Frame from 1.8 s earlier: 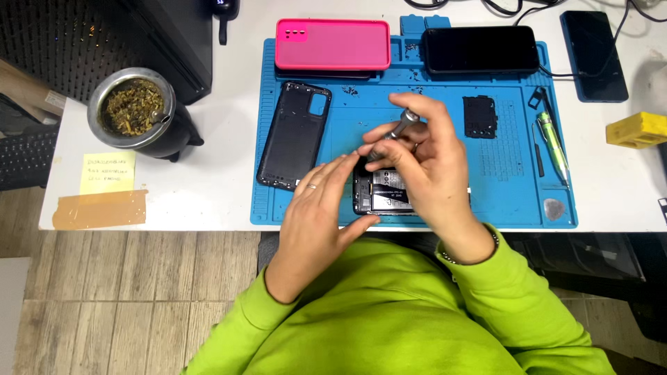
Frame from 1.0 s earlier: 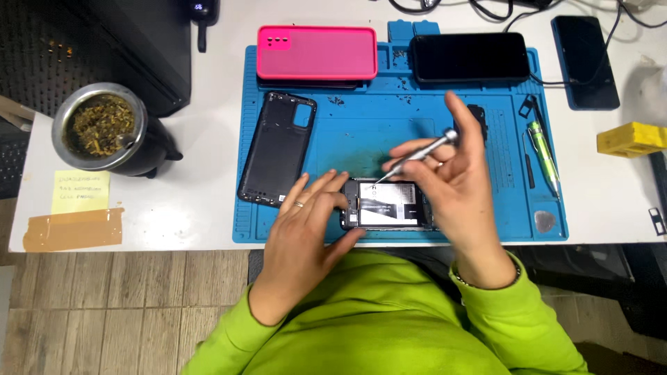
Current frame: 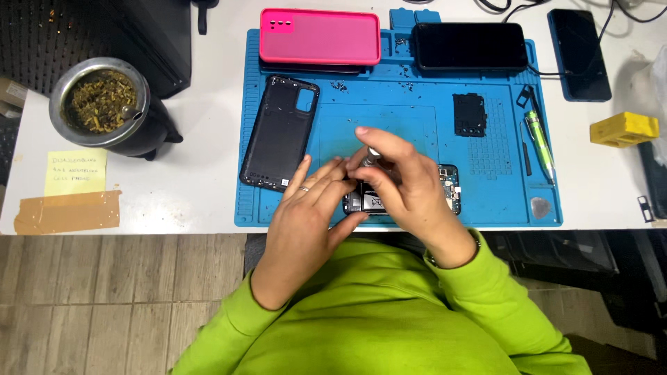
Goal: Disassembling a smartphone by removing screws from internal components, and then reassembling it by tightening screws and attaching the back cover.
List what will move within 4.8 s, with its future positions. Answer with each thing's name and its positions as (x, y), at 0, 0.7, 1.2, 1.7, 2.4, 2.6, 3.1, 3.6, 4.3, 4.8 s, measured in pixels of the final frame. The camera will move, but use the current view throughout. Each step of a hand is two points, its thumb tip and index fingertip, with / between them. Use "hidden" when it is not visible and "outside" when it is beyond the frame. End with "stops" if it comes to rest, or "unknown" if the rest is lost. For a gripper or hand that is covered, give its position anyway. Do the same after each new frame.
silver precision screwdriver: (370, 160) (372, 153) (398, 131) (377, 84) (382, 82) (380, 87) (379, 83) (382, 82) (392, 75) (388, 86)
left hand: (366, 214)/(356, 186) (368, 214)/(355, 186) (370, 217)/(354, 189) (365, 217)/(352, 189) (368, 217)/(354, 188) (371, 222)/(349, 177) (366, 216)/(345, 179) (367, 216)/(345, 179) (364, 214)/(344, 178) (362, 212)/(346, 172)
right hand: (362, 170)/(360, 132) (368, 161)/(373, 117) (378, 145)/(404, 88) (365, 87)/(377, 35) (365, 88)/(383, 39) (367, 92)/(381, 39) (368, 87)/(384, 38) (370, 85)/(387, 36) (378, 83)/(401, 31) (376, 90)/(400, 37)

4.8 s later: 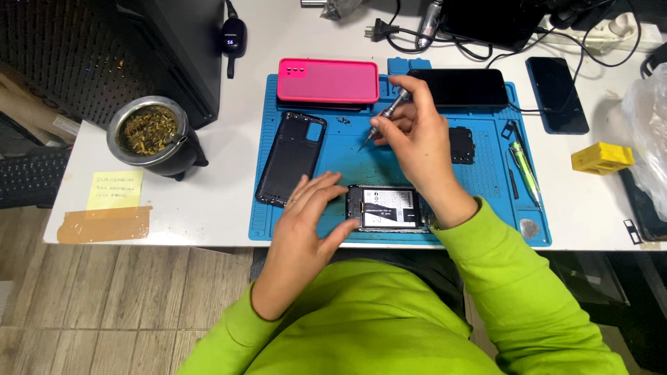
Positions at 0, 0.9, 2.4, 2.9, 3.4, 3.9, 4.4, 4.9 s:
silver precision screwdriver: (384, 118) (388, 117) (458, 109) (460, 163) (461, 164) (393, 171) (369, 169) (352, 182)
left hand: (361, 224)/(347, 188) (353, 151)/(351, 149) (337, 175)/(338, 174) (352, 202)/(351, 199) (352, 200)/(352, 196) (361, 222)/(350, 182) (358, 223)/(349, 184) (356, 226)/(349, 184)
right hand: (374, 121)/(392, 78) (379, 120)/(398, 84) (441, 111)/(477, 71) (453, 163)/(488, 135) (450, 165)/(486, 137) (381, 181)/(408, 133) (356, 178)/(378, 137) (355, 189)/(352, 153)

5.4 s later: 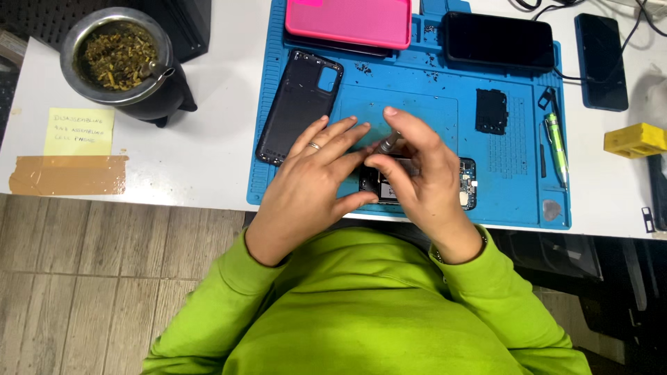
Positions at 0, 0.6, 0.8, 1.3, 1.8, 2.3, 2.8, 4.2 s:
silver precision screwdriver: (387, 145) (390, 141) (381, 145) (398, 138) (546, 137) (545, 137) (540, 137) (559, 139)
left hand: (379, 201)/(377, 142) (350, 165)/(343, 152) (329, 151)/(337, 149) (328, 146)/(338, 148) (359, 115)/(366, 104) (373, 99)/(370, 94) (369, 93)/(375, 88) (367, 172)/(374, 177)
right hand: (375, 158)/(388, 117) (367, 157)/(399, 108) (379, 157)/(384, 109) (365, 156)/(414, 99) (527, 132)/(634, 109) (516, 139)/(601, 102) (515, 137)/(596, 100) (552, 126)/(618, 105)

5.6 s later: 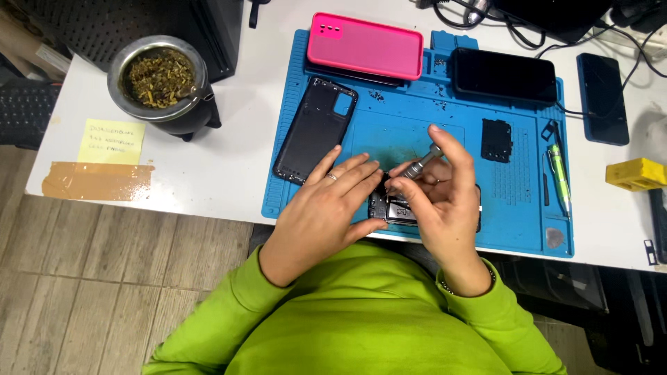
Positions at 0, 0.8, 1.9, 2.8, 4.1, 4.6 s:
silver precision screwdriver: (414, 170) (411, 178) (403, 184) (410, 188) (430, 175) (427, 100)
left hand: (389, 227)/(381, 171) (389, 227)/(380, 173) (384, 227)/(379, 172) (368, 216)/(383, 155) (348, 191)/(363, 174) (369, 149)/(379, 130)
right hand: (396, 179)/(431, 131) (387, 187)/(432, 148) (372, 195)/(419, 164) (391, 199)/(424, 168) (403, 185)/(448, 142) (418, 105)/(455, 52)

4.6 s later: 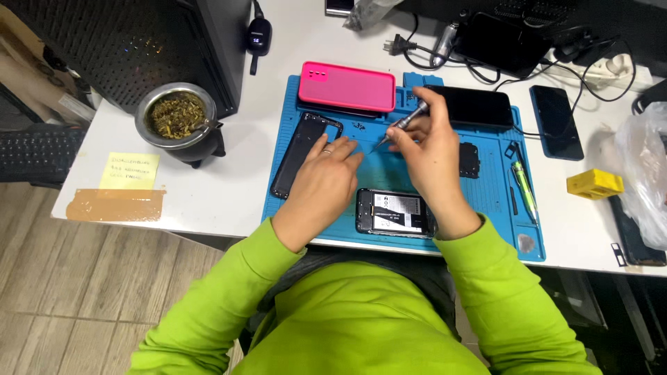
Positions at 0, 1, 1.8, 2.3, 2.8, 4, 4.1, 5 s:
silver precision screwdriver: (399, 126) (396, 126) (410, 192) (397, 201) (394, 204) (378, 210) (378, 209) (376, 216)
left hand: (354, 170)/(362, 154) (352, 171)/(364, 155) (339, 208)/(353, 189) (337, 205)/(353, 192) (337, 206)/(352, 192) (336, 210)/(350, 196) stops
right hand: (392, 131)/(418, 87) (386, 132)/(410, 92) (395, 202)/(432, 151) (387, 211)/(419, 165) (382, 215)/(413, 168) (363, 225)/(380, 186) (362, 221)/(386, 181) (367, 228)/(374, 197)

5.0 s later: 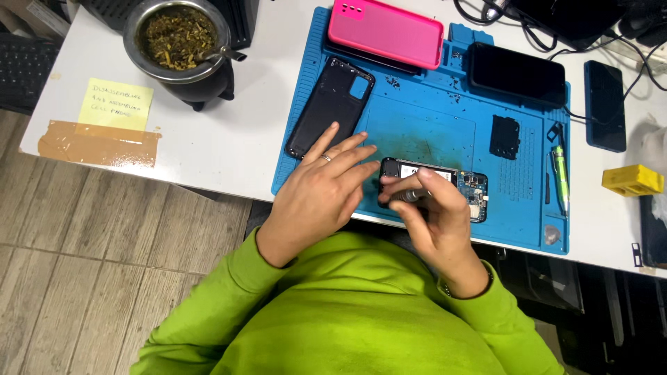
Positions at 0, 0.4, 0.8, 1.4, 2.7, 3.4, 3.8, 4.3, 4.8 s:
silver precision screwdriver: (411, 195) (500, 192) (570, 198) (572, 197) (578, 196) (591, 194) stops
small black plastic motherboard cover: (504, 138) (504, 138) (504, 138) (504, 138) (517, 136) (474, 188) (468, 191) (460, 192) (461, 193)
left hand: (359, 183)/(377, 167) (371, 181)/(386, 155) (394, 213)/(400, 156) (428, 218)/(448, 168) (523, 118)/(518, 128) (474, 169)/(483, 167) (468, 192)/(479, 171) (455, 193)/(473, 169) (457, 194)/(469, 174)
right hand: (394, 205)/(416, 173) (485, 193)/(544, 173) (571, 191)/(629, 178) (580, 191)/(632, 176) (570, 192)/(624, 167) (590, 185)/(646, 171) (590, 187)/(645, 174) (591, 187)/(646, 174) (599, 186)/(653, 172)

